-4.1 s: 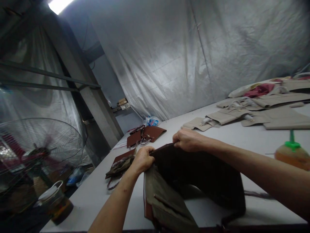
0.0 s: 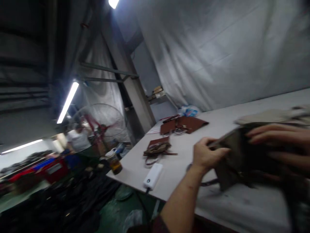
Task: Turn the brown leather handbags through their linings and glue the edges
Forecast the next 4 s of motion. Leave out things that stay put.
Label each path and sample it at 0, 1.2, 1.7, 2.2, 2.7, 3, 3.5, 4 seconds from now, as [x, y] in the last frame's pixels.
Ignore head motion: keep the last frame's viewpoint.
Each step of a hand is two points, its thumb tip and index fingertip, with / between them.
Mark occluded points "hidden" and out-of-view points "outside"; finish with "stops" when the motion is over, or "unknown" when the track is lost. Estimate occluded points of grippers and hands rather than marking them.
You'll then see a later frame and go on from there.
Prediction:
brown leather handbag with olive lining: [257, 162] [266, 165] [265, 165] [267, 163] [265, 165] [267, 169] [273, 172] [270, 169]
left hand: [234, 152]/[224, 143] [228, 145]/[225, 145] [225, 143]/[223, 141] [221, 140]/[222, 142] [223, 136]/[224, 141] [243, 132]/[244, 135] stops

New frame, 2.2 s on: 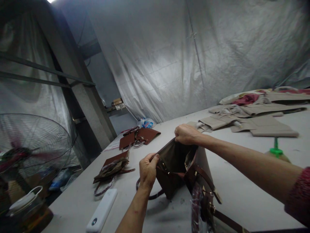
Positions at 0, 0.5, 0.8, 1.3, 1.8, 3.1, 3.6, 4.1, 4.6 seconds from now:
brown leather handbag with olive lining: [183, 168] [182, 170] [183, 173] [186, 174] [184, 172] [174, 180] [176, 176] stops
left hand: [158, 155]/[160, 156] [160, 151]/[161, 155] [170, 146]/[172, 148] [171, 146]/[171, 148] [171, 146]/[171, 148] [162, 144]/[163, 145] [168, 145]/[173, 143] [167, 146]/[174, 143] [168, 147]/[176, 143]
right hand: [178, 140]/[178, 140] [180, 140]/[179, 140] [178, 143]/[179, 142] [177, 144]/[182, 145] [186, 141]/[188, 141] [181, 141]/[182, 135] [185, 143]/[182, 143] [182, 141]/[182, 144] [184, 139]/[182, 142]

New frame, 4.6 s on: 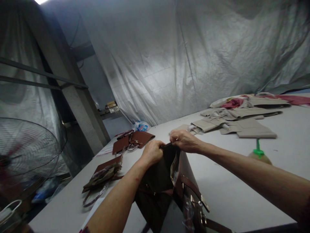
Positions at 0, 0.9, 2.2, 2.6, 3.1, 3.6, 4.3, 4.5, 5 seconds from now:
brown leather handbag with olive lining: [168, 181] [161, 176] [168, 179] [167, 179] [167, 181] [166, 182] [168, 184] [170, 183] [179, 184]
left hand: [161, 151]/[168, 147] [147, 149]/[147, 151] [148, 147]/[147, 149] [147, 148]/[146, 150] [146, 148]/[146, 150] [146, 149]/[146, 151] [147, 150]/[145, 152] [151, 154]/[143, 148] [151, 159]/[150, 155]
right hand: [175, 143]/[173, 146] [182, 146]/[178, 144] [185, 148]/[186, 157] [184, 146]/[185, 153] [171, 148]/[170, 146] [167, 146]/[167, 146] [154, 149]/[151, 149] [157, 148]/[155, 149] [159, 149]/[157, 151]

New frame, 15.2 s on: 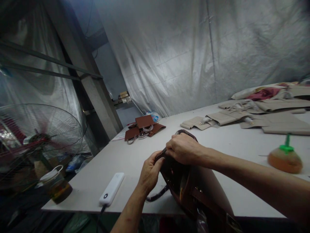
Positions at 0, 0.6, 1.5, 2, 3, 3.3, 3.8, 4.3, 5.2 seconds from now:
brown leather handbag with olive lining: [191, 181] [193, 180] [197, 176] [195, 177] [196, 175] [197, 176] [196, 176] [193, 178] [187, 175]
left hand: [165, 158]/[167, 153] [162, 151]/[164, 158] [168, 155]/[169, 162] [174, 149]/[176, 154] [174, 149]/[176, 154] [176, 151]/[175, 156] [187, 139]/[188, 140] [184, 144]/[190, 140] [162, 140]/[161, 144]
right hand: [168, 149]/[172, 152] [174, 150]/[176, 151] [186, 139]/[182, 142] [188, 139]/[184, 138] [191, 136]/[187, 136] [193, 134]/[190, 137] [195, 137]/[187, 132] [194, 134]/[187, 130] [198, 138]/[196, 133]

